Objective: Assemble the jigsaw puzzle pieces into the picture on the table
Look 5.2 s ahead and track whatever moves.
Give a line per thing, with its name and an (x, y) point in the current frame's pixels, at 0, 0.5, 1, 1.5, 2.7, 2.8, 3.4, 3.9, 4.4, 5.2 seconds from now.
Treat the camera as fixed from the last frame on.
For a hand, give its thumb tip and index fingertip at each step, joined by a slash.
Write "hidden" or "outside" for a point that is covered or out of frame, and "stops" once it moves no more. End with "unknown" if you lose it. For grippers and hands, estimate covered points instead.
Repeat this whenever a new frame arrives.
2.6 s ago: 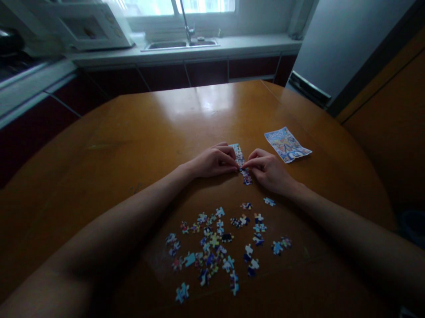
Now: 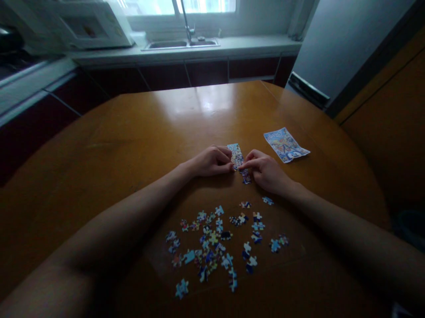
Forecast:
left hand: (236, 168)/(226, 175) (235, 164)/(225, 174) (237, 166)/(224, 174) (237, 166)/(223, 175) (236, 168)/(232, 176) (236, 168)/(232, 176) (236, 159)/(234, 167) stops
right hand: (249, 170)/(238, 172) (249, 169)/(238, 172) (249, 170)/(238, 172) (248, 171)/(240, 174) (249, 170)/(240, 172) (249, 170)/(240, 172) (215, 238)/(208, 241) (207, 282)/(204, 281) (205, 280)/(204, 274) (206, 280)/(207, 276)

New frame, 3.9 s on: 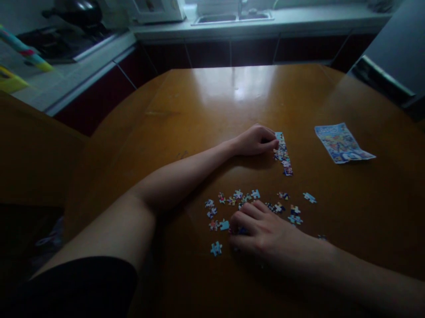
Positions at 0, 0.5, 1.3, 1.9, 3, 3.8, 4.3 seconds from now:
left hand: (279, 144)/(273, 153) (281, 145)/(271, 153) (280, 145)/(274, 153) (281, 145)/(275, 153) (279, 145)/(272, 154) (285, 157)/(285, 154) (275, 163)/(274, 164)
right hand: (237, 248)/(234, 247) (235, 246)/(234, 241) (236, 246)/(236, 244) (236, 250)/(235, 245) (239, 245)/(234, 249) (288, 151)/(290, 153) (298, 145)/(294, 151)

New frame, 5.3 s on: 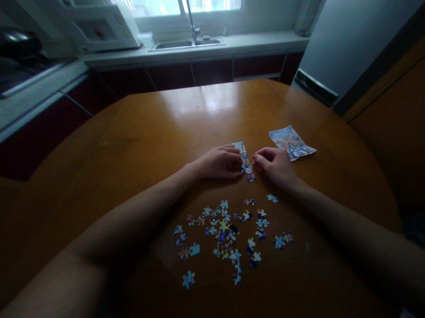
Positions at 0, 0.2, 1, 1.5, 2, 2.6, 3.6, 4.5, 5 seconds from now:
orange patterned puzzle piece: (255, 161) (254, 161) (252, 161) (252, 162) (248, 167) (243, 171) hidden hidden hidden
left hand: (242, 174)/(237, 172) (243, 174)/(247, 168) (243, 174)/(248, 170) (243, 175)/(248, 169) (237, 163)/(240, 165) (236, 168)/(242, 171) (245, 168)/(245, 169) (242, 163)/(247, 165) (242, 163)/(247, 166)
right hand: (254, 156)/(253, 161) (255, 156)/(252, 162) (253, 157)/(251, 163) (252, 158)/(251, 164) (247, 170)/(245, 170) (247, 173)/(247, 176) (248, 168)/(247, 171) (267, 224)/(262, 228) (260, 233)/(255, 234)

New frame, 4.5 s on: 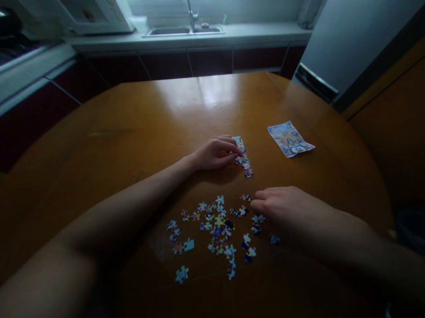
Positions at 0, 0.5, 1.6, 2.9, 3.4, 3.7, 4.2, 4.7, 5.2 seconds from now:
right hand: (262, 220)/(258, 224) (255, 229)/(251, 229) (254, 225)/(248, 225) (260, 234)/(253, 237) (260, 238)/(257, 240) (259, 242)/(254, 250) (262, 242)/(252, 248) (261, 239)/(253, 245) (273, 250)/(265, 255)

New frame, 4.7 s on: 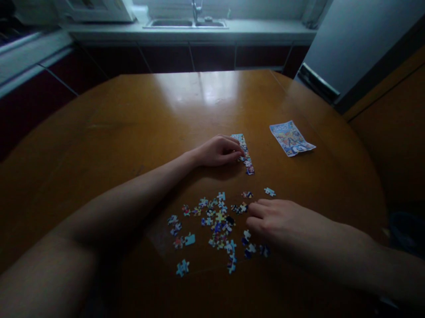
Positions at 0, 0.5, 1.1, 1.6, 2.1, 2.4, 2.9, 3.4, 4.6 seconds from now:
orange patterned puzzle piece: hidden hidden (257, 168) (243, 156) (242, 156) (242, 155) (241, 162) (244, 162) (245, 162)
left hand: (243, 157)/(244, 161) (243, 156)/(244, 160) (242, 148)/(245, 152) (241, 153)/(243, 154) (241, 152)/(244, 155) (241, 154)/(243, 156) (241, 159)/(243, 160) (241, 161)/(236, 167) (241, 162)/(237, 167)
right hand: (261, 235)/(254, 241) (272, 246)/(264, 251) (255, 166)/(254, 165) (245, 159)/(242, 159) (243, 161)/(243, 163) (244, 158)/(244, 161) (243, 163)/(241, 165) (254, 156)/(247, 159) (255, 156)/(248, 160)

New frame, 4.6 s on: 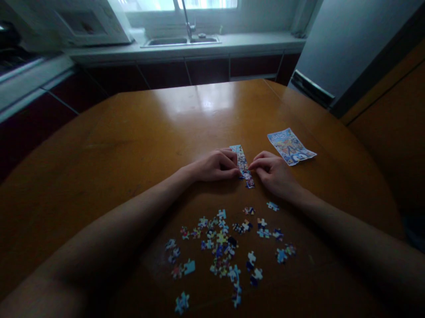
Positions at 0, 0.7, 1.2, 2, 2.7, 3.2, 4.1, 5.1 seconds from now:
left hand: (240, 175)/(237, 180) (241, 174)/(234, 180) (242, 174)/(234, 181) (241, 174)/(237, 179) (240, 161)/(240, 168) (241, 160)/(243, 165) stops
right hand: (254, 167)/(248, 172) (251, 175)/(243, 183) (251, 176)/(243, 182) (255, 170)/(245, 177) (255, 170)/(246, 174) (252, 254)/(255, 259) (249, 259)/(247, 259) (255, 257)/(252, 266)

